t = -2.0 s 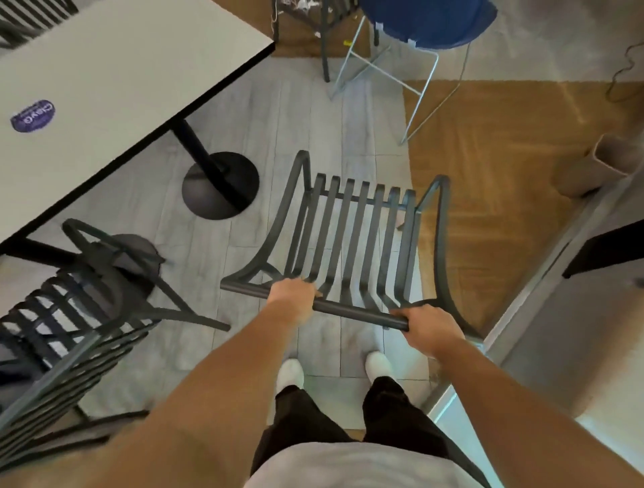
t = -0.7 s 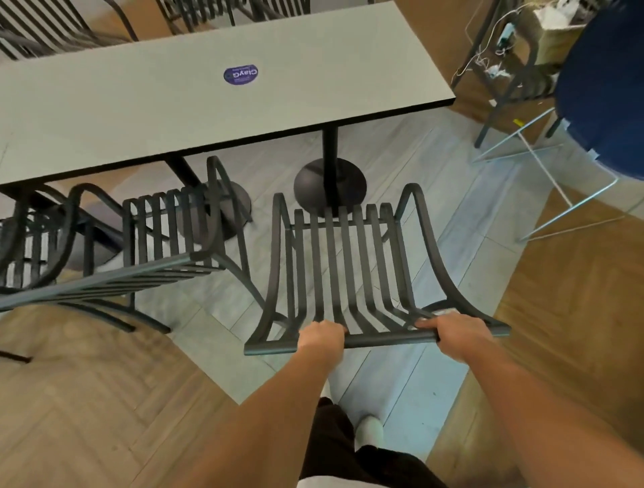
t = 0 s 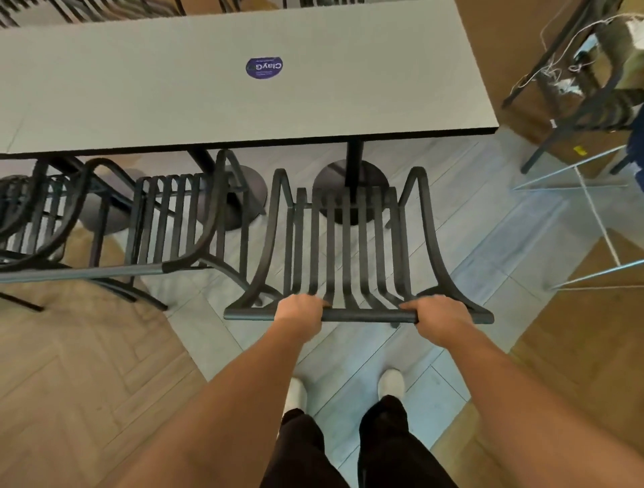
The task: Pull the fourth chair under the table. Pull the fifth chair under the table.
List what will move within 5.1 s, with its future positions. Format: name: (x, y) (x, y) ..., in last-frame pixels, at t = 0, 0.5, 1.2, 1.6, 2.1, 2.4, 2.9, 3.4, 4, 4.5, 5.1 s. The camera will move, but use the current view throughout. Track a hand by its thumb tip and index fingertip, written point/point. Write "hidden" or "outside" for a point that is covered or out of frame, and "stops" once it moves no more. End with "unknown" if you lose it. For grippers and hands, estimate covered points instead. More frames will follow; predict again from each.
dark slatted metal armchair: (347, 257) (346, 237) (348, 237) (333, 242) stops
left hand: (310, 312)/(325, 304) (324, 283)/(338, 278) (348, 277)/(346, 264) (401, 226)/(387, 226) (557, 165)/(535, 175) (588, 147)/(563, 157) (572, 63)/(553, 78) (554, 21)/(537, 37) outside/(495, 1) outside outside
right hand: (421, 316)/(399, 303) (429, 282)/(409, 278) (407, 276)/(411, 258) (462, 228)/(461, 233) (585, 179)/(581, 184) (605, 158)/(603, 167) (588, 79)/(586, 89) (581, 22)/(579, 32) outside outside outside

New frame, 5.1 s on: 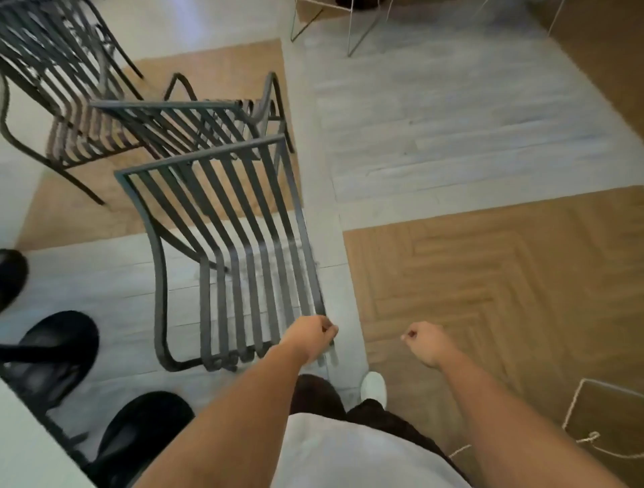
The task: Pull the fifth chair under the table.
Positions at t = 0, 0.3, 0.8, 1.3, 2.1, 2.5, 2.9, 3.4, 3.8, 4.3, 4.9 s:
dark slatted metal armchair: (236, 260) (236, 260) (236, 260) (236, 260) (236, 260) (236, 260) (236, 260) (235, 250) (238, 253) (240, 245) (237, 227)
left hand: (336, 326)/(331, 331) (357, 261)/(351, 267) (344, 139)/(338, 151) (324, 96)/(321, 110) (256, 83)/(262, 99) (223, 108)/(231, 123) (209, 126)/(220, 137) (224, 138)/(232, 145) (240, 152)/(238, 169) (251, 156)/(253, 163) (275, 159)/(261, 168)
right hand: (404, 337)/(408, 346) (415, 259)/(421, 265) (387, 133)/(389, 140) (357, 80)/(360, 87) (267, 72)/(269, 78) (210, 90)/(212, 99) (186, 120)/(191, 128) (175, 145)/(166, 159) (180, 164)/(177, 173) (181, 167)/(177, 176) (210, 147)/(205, 149)

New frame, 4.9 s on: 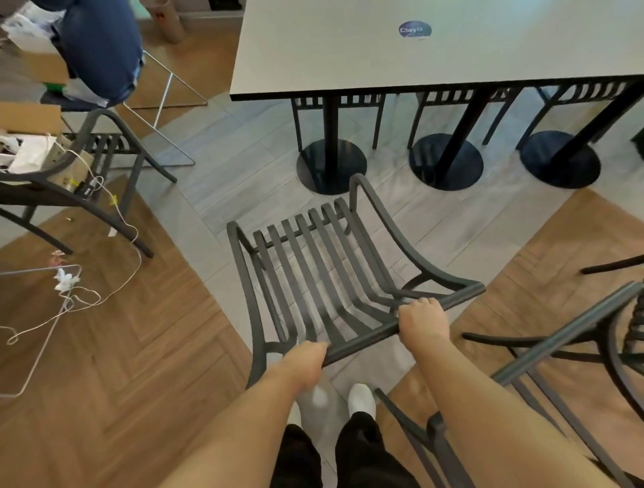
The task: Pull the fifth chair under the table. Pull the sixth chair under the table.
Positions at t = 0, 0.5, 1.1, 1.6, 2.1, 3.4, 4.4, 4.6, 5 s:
dark slatted metal armchair: (334, 284) (321, 273) (320, 236) (334, 174) (340, 148) (354, 176) stops
dark slatted metal armchair: (543, 402) (543, 402) (543, 402) (543, 402) (543, 402) (543, 402) (613, 407) (609, 403) (585, 406)
left hand: (309, 365)/(329, 347) (261, 331)/(289, 317) (272, 282)/(297, 269) (290, 203)/(309, 196) (303, 170)/(319, 164) (394, 197)/(393, 197) (555, 330)/(587, 345) (550, 326)/(579, 352) (557, 336)/(562, 347)
right hand: (406, 327)/(411, 321) (355, 334)/(362, 333) (350, 281)/(364, 278) (358, 201)/(368, 202) (367, 168)/(376, 165) (429, 220)/(428, 238) (556, 346)/(538, 365) (531, 339)/(511, 360) (499, 368)/(501, 379)

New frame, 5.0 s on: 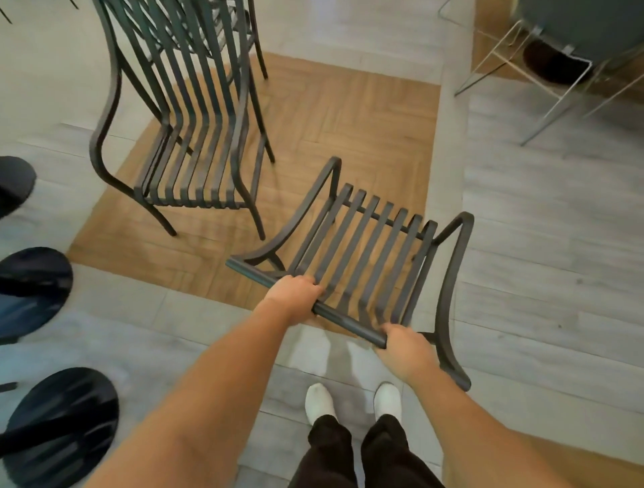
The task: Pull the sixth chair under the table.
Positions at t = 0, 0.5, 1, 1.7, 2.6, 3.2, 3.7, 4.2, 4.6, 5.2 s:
dark slatted metal armchair: (357, 270) (359, 271) (365, 283) (352, 295) (327, 313) (278, 314) (234, 330) (178, 340) (132, 352) (96, 364)
left hand: (315, 306)/(319, 295) (314, 303)/(317, 303) (346, 335)/(349, 327) (389, 379)/(389, 374) (432, 362)/(424, 359) (374, 317)/(366, 314) (307, 313)/(303, 314) (213, 327)/(213, 327) (146, 327)/(147, 328) (92, 330)/(95, 333)
right hand: (376, 344)/(378, 334) (378, 348)/(374, 328) (422, 362)/(402, 338) (472, 352)/(445, 345) (449, 281)/(428, 292) (365, 239)/(353, 256) (287, 239)/(280, 258) (195, 251)/(187, 272) (126, 256)/(118, 275) (54, 266)/(54, 284)

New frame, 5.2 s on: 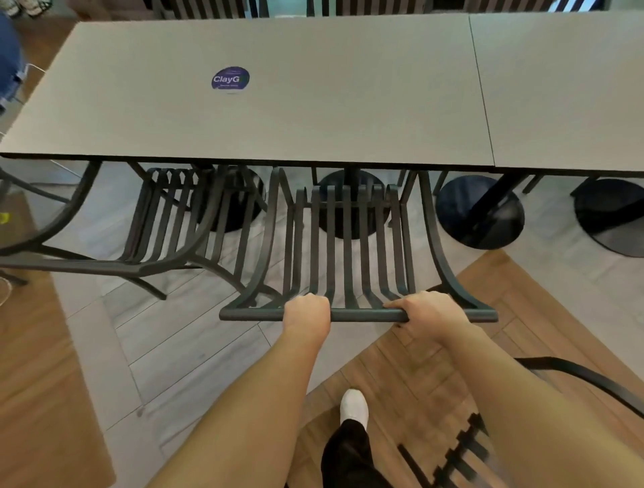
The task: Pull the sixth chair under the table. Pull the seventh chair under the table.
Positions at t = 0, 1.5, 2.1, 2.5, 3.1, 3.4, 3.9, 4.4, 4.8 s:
dark slatted metal armchair: (350, 257) (326, 251) stops
left hand: (316, 314)/(317, 310) outside outside outside outside outside outside outside outside
right hand: (396, 315)/(382, 304) outside outside outside outside outside outside outside outside

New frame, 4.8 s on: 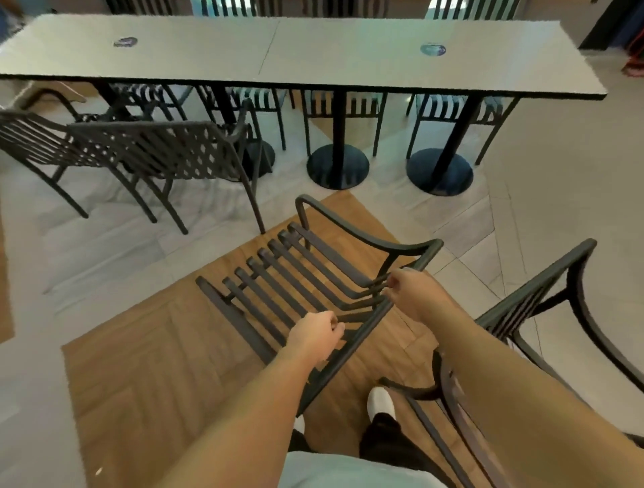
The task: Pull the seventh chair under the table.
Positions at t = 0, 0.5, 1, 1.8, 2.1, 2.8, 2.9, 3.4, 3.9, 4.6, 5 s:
dark slatted metal armchair: (317, 292) (318, 292) (316, 296) (322, 284) (320, 270) (324, 221) (328, 216) (329, 182) (330, 158) (334, 151) (332, 142)
left hand: (343, 323)/(336, 318) (367, 348)/(350, 331) (339, 356)/(347, 326) (288, 332)/(319, 316) (268, 306)/(301, 297) (274, 233)/(301, 224) (278, 223)/(304, 215) (292, 175)/(308, 167) (295, 147)/(311, 140) (300, 137)/(314, 133) (325, 131)/(329, 127)
right hand: (386, 287)/(388, 286) (394, 308)/(388, 286) (390, 297)/(390, 297) (372, 314)/(370, 316) (352, 302)/(347, 302) (347, 230)/(345, 232) (349, 221)/(348, 224) (348, 175)/(348, 177) (349, 144)/(348, 147) (346, 136)/(347, 137) (348, 108)/(351, 120)

